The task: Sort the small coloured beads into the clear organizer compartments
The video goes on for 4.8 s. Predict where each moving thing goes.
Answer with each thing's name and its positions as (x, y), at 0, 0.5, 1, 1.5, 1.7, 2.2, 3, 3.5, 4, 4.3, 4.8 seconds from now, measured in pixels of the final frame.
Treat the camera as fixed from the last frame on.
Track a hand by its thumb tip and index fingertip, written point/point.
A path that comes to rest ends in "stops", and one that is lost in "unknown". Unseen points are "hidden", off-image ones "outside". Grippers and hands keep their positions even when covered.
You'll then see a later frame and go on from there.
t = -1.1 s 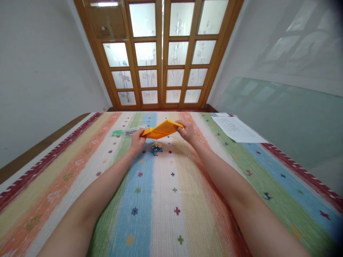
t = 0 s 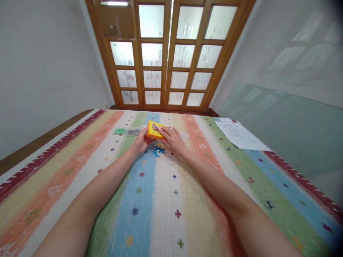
yellow plastic box: (156, 131) (158, 130) (163, 131) stops
small clear box of yellow beads: (146, 130) (146, 130) (148, 130) (153, 134) (152, 138) (157, 138) (157, 139) (153, 137) (146, 135) (146, 133) hidden
left hand: (148, 127)/(153, 127) (146, 133)/(146, 128) (147, 133)/(146, 125) (151, 139)/(153, 130) (155, 141)/(154, 132) (155, 143)/(154, 131) (149, 143)/(156, 136) (154, 137)/(153, 132) (145, 133)/(146, 130) (134, 134)/(133, 128) (132, 135)/(133, 130)
right hand: (161, 141)/(157, 130) (166, 134)/(163, 129) (167, 136)/(165, 131) (159, 140)/(156, 133) (158, 142)/(155, 138) (163, 135)/(160, 131) (166, 138)/(161, 133) (157, 142)/(154, 138) (153, 139)/(148, 135) (152, 134)/(149, 134) (135, 136)/(134, 128)

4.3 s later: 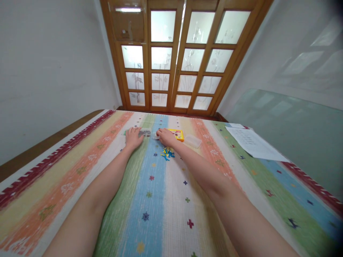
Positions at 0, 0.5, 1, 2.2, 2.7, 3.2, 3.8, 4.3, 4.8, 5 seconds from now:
small clear box of yellow beads: (155, 136) hidden hidden (162, 135) stops
clear box of dark beads: (144, 133) (140, 133) (159, 138) (171, 142) (170, 145) (168, 142) (151, 134) (153, 131) (158, 133) (158, 133)
left hand: (143, 136)/(142, 129) (141, 137)/(142, 131) (164, 143)/(161, 132) (156, 146)/(164, 138) (162, 146)/(163, 131) (163, 139)/(162, 130) (144, 128)/(137, 125) (145, 129)/(139, 125) unknown
right hand: (161, 137)/(158, 136) (143, 137)/(143, 130) (165, 143)/(161, 138) (177, 146)/(171, 141) (173, 145)/(167, 138) (167, 148)/(164, 138) (174, 142)/(172, 133) (172, 144)/(169, 137) stops

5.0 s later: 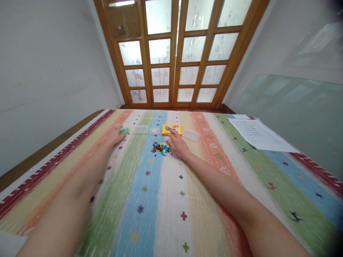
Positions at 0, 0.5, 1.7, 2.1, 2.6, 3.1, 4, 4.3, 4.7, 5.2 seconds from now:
yellow plastic box: (171, 130) (171, 130) (171, 130) (171, 130) (171, 130) (171, 130) (171, 131) (168, 130) (164, 130) (160, 129)
small clear box of yellow beads: (155, 131) (155, 131) (155, 131) (155, 131) (155, 131) (155, 131) (155, 131) (152, 129) (148, 129) (144, 128)
clear box of dark beads: (140, 130) (140, 130) (140, 130) (140, 130) (140, 130) (147, 126) (146, 128) (144, 126) (141, 126) (140, 124)
clear box of green beads: (124, 131) (155, 142) (165, 140) (166, 140) (142, 126) (142, 128) hidden hidden hidden hidden
empty clear plastic box: (191, 135) (191, 135) (191, 135) (191, 135) (191, 135) (189, 134) (185, 133) (181, 134) (178, 133) (173, 132)
left hand: (127, 135)/(124, 128) (156, 146)/(155, 132) (155, 147)/(167, 138) (154, 144)/(165, 138) (143, 129)/(140, 124) (143, 130)/(145, 125) (145, 131)/(146, 124) (140, 130)/(145, 122) (139, 129)/(141, 121) (140, 129)/(142, 118)
right hand: (167, 141)/(165, 135) (162, 146)/(159, 139) (172, 143)/(168, 138) (170, 143)/(166, 138) (175, 135)/(174, 130) (188, 135)/(189, 132) (183, 136)/(182, 129) (178, 138)/(178, 129) (175, 136)/(174, 128) (171, 135)/(171, 129)

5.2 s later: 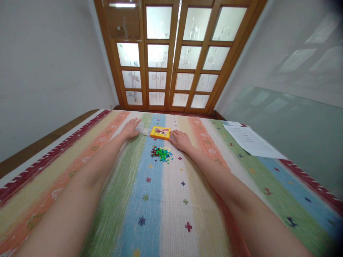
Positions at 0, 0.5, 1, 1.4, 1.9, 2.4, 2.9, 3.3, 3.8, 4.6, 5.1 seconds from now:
yellow plastic box: (160, 133) (151, 131) (148, 130) stops
small clear box of yellow beads: (145, 131) (136, 130) (132, 128) stops
clear box of dark beads: (139, 126) (132, 125) (129, 123) stops
empty clear plastic box: (173, 136) (164, 135) stops
pile of small coloured beads: (161, 153) (161, 153) (161, 153) (162, 152) (161, 151) (145, 148) (131, 144) (137, 146) (134, 145) (130, 142) (129, 144)
left hand: (138, 132)/(140, 120) (127, 133)/(127, 123) (157, 154)/(157, 143) (180, 158)/(175, 148) (174, 150)/(171, 149) (154, 147)/(153, 148) (138, 144)/(137, 140) (147, 148)/(145, 139) (147, 140)/(146, 141) (139, 144)/(138, 138) (136, 147)/(135, 141)
right hand: (170, 139)/(170, 133) (161, 137)/(161, 131) (172, 131)/(170, 128) (189, 142)/(185, 142) (185, 145)/(180, 144) (183, 146)/(179, 145) (183, 147)/(180, 146) (183, 147)/(180, 146) (183, 147)/(180, 147) (182, 149)/(179, 149) (182, 149)/(179, 150)

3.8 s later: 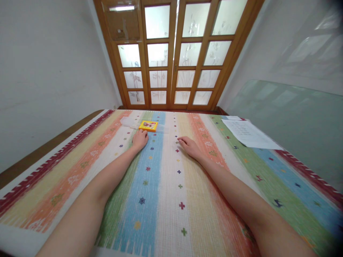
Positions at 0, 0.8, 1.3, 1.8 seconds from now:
left hand: (147, 136)/(147, 136) (140, 139)/(140, 134) (137, 141)/(136, 137) (137, 137)/(137, 137)

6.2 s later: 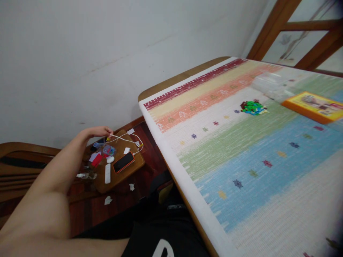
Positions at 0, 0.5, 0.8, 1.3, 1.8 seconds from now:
white charging cable: hidden (139, 126) (146, 130) (155, 124) (165, 114)

